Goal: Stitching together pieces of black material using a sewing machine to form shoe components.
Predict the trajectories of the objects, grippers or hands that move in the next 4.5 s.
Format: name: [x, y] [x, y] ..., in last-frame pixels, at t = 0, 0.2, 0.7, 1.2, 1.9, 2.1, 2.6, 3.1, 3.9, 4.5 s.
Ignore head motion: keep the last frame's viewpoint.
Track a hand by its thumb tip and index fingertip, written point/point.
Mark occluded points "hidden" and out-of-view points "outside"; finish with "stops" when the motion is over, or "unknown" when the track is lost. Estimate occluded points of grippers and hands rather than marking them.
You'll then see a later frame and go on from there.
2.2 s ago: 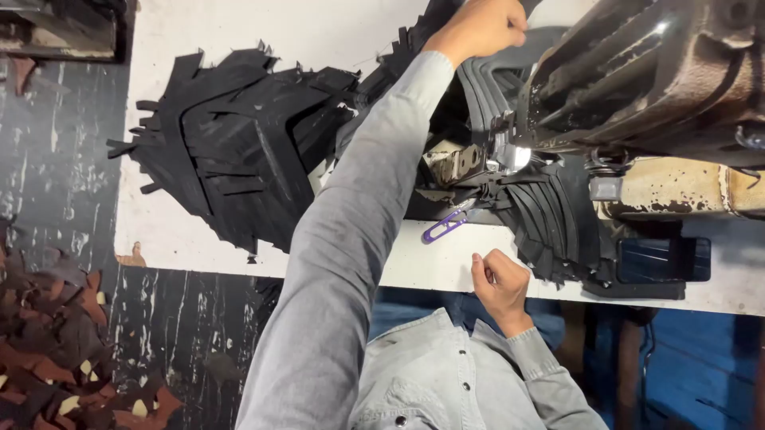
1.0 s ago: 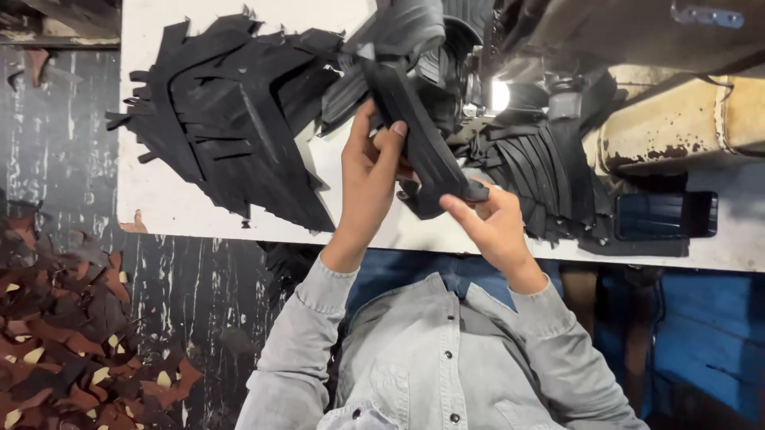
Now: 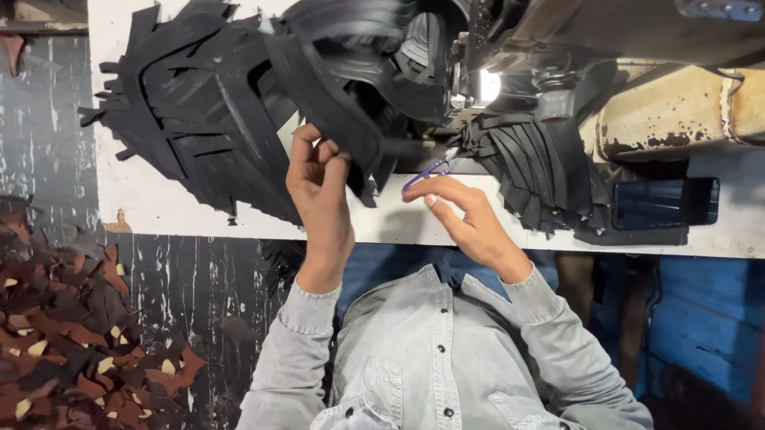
black V-shaped shoe piece: [335, 113] [327, 134] [313, 137] [365, 142] [375, 133] [335, 154] [326, 167] [380, 143] [470, 166] [431, 137]
left hand: [345, 155]/[334, 135] [327, 181]/[324, 165] [305, 163]/[284, 125] [350, 165]/[331, 127] [374, 163]/[351, 121] [334, 189]/[319, 152] [320, 214]/[322, 181] [355, 197]/[336, 158] [434, 153]/[428, 141] [414, 127]/[389, 82]
right hand: [430, 199]/[413, 196] [452, 172]/[432, 172] [438, 183]/[428, 179] [402, 213]/[392, 190] [404, 216]/[400, 200] [397, 214]/[383, 194] [420, 115]/[402, 125] [457, 146]/[439, 163] [482, 153]/[459, 180] [456, 175]/[451, 161]

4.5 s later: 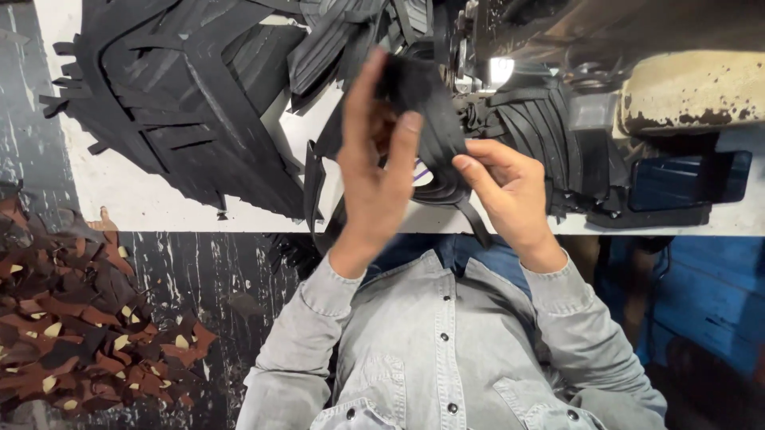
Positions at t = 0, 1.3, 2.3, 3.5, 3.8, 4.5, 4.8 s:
black V-shaped shoe piece: [430, 125] [446, 134] [441, 124] [446, 89] [447, 57] [435, 27] [436, 79]
left hand: [409, 119]/[378, 65] [442, 138]/[423, 74] [433, 172]/[417, 121] [436, 127]/[423, 69] [436, 92]/[430, 28] [425, 60]/[433, 53] [421, 70]/[433, 55]
right hand: [459, 164]/[454, 149] [464, 162]/[469, 152] [472, 114]/[470, 95] [472, 106]/[469, 89] [471, 105]/[470, 89] [498, 93]/[481, 62] [494, 91]/[485, 63]

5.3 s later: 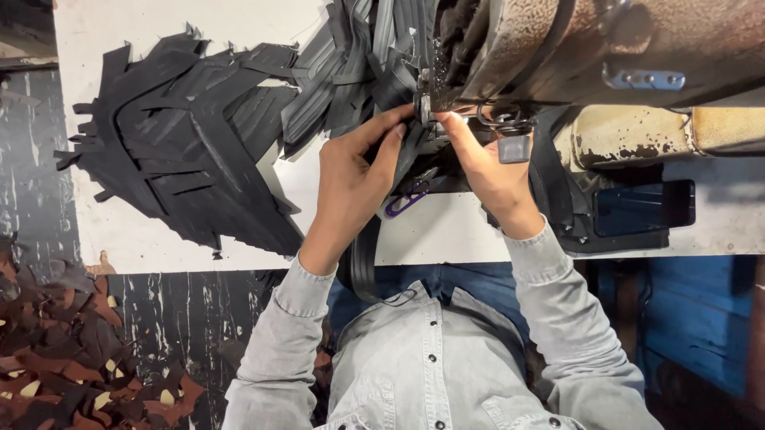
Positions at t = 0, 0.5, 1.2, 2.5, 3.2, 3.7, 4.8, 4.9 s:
purple thread snips: [406, 199] [406, 199] [406, 199] hidden hidden hidden [400, 209] [390, 206]
black V-shaped shoe piece: [409, 143] [410, 147] [408, 147] [413, 165] [413, 167] [414, 136] [394, 81] [392, 75]
left hand: [397, 130]/[406, 106] [399, 131]/[408, 107] [397, 133]/[406, 107] [407, 148]/[408, 111] [408, 213]/[390, 169] [408, 178]/[394, 132] unknown
right hand: [448, 115]/[443, 108] [449, 117]/[446, 111] [449, 114]/[449, 105] [458, 160]/[452, 147] [434, 149]/[432, 135] [436, 147]/[434, 134] [416, 211]/[400, 190] [410, 207]/[397, 195]

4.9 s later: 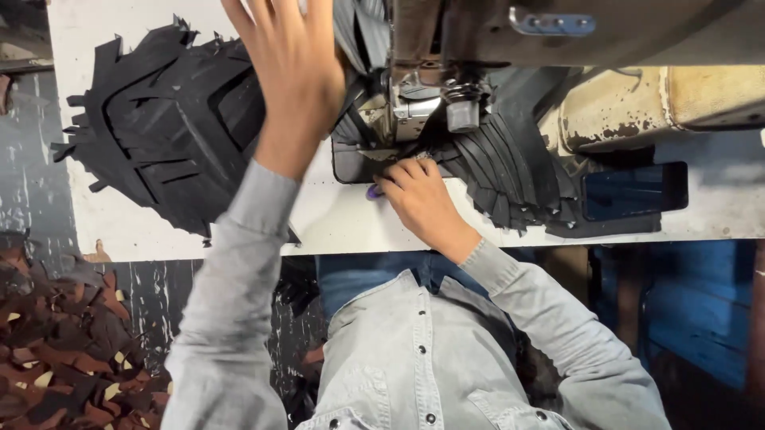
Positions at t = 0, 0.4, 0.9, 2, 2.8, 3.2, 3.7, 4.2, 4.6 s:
purple thread snips: [375, 191] [531, 201] [615, 191] hidden hidden hidden hidden hidden hidden
black V-shaped shoe piece: hidden [538, 135] [538, 135] [554, 128] [387, 172] [390, 171] [378, 150] [386, 111] [380, 130]
heap of stitched black pieces: [353, 84] [321, 82] [327, 81] [300, 55] stops
right hand: [395, 193]/[382, 180] [524, 199]/[530, 192] [625, 193]/[620, 180] [500, 173]/[524, 165] [394, 231]/[394, 219] [405, 216]/[403, 205] [404, 179]/[397, 162] [414, 123]/[405, 103] [398, 141]/[400, 114]

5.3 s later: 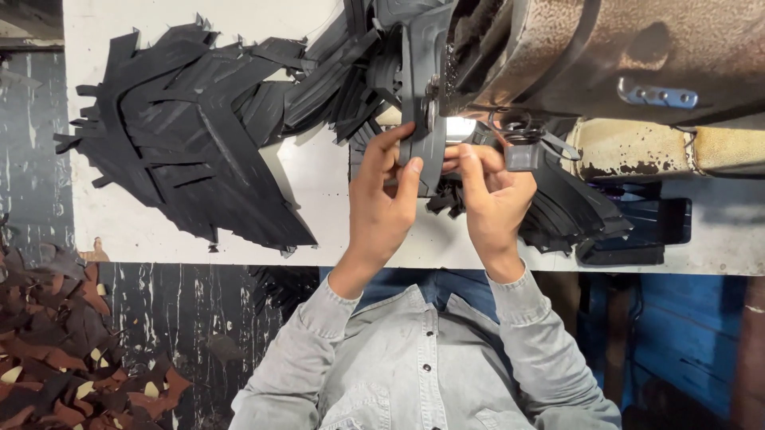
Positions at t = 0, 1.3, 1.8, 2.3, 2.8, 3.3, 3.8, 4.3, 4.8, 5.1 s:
black V-shaped shoe piece: [423, 125] [404, 133] [416, 176] [417, 145] [422, 110] [393, 68] [423, 146] [422, 170] [422, 135] [425, 96]
left hand: [417, 163]/[409, 129] [388, 148]/[396, 118] [411, 213]/[392, 167] [407, 198]/[392, 149] [412, 133]/[409, 86] [408, 111]/[415, 101] [420, 150]/[417, 116] [417, 176]/[402, 130] [411, 189]/[399, 147] [414, 154]/[412, 131]
right hand: [460, 152]/[468, 129] [483, 190]/[473, 182] [438, 153]/[437, 136] [439, 153]/[437, 137] [444, 154]/[440, 141] [454, 149]/[449, 126] [460, 160]/[461, 136] [441, 158]/[438, 142] [444, 154]/[441, 139] [449, 154]/[446, 138]

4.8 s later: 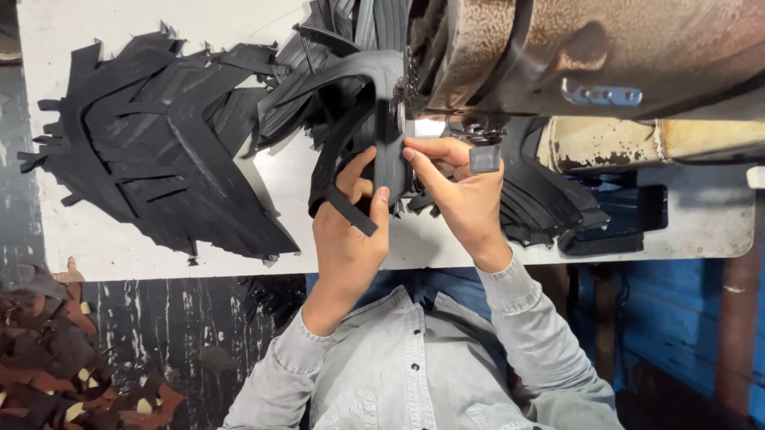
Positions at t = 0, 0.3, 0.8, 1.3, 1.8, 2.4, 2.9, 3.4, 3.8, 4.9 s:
black V-shaped shoe piece: [390, 137] [390, 99] [362, 71] [356, 38] hidden hidden hidden hidden hidden hidden
black V-shaped shoe piece: [532, 167] [532, 167] [478, 170] [428, 173] [407, 183] [406, 190] [405, 166] [408, 134] [405, 164] [383, 74]
left hand: [383, 191]/[368, 151] [382, 156]/[378, 134] [390, 128]/[383, 97] [375, 92]/[401, 38] [395, 158]/[382, 107] [396, 175]/[383, 124] [393, 192]/[385, 151] [389, 147]/[387, 124] [382, 128]/[382, 101] [383, 142]/[381, 117]
right hand: [413, 155]/[409, 141] [418, 154]/[414, 139] [421, 106]/[408, 83] [428, 169]/[445, 141] [411, 220]/[427, 210] [417, 240]/[421, 226] [430, 196]/[429, 177] [435, 142]/[436, 120] [412, 182]/[425, 140] [496, 177]/[513, 168]

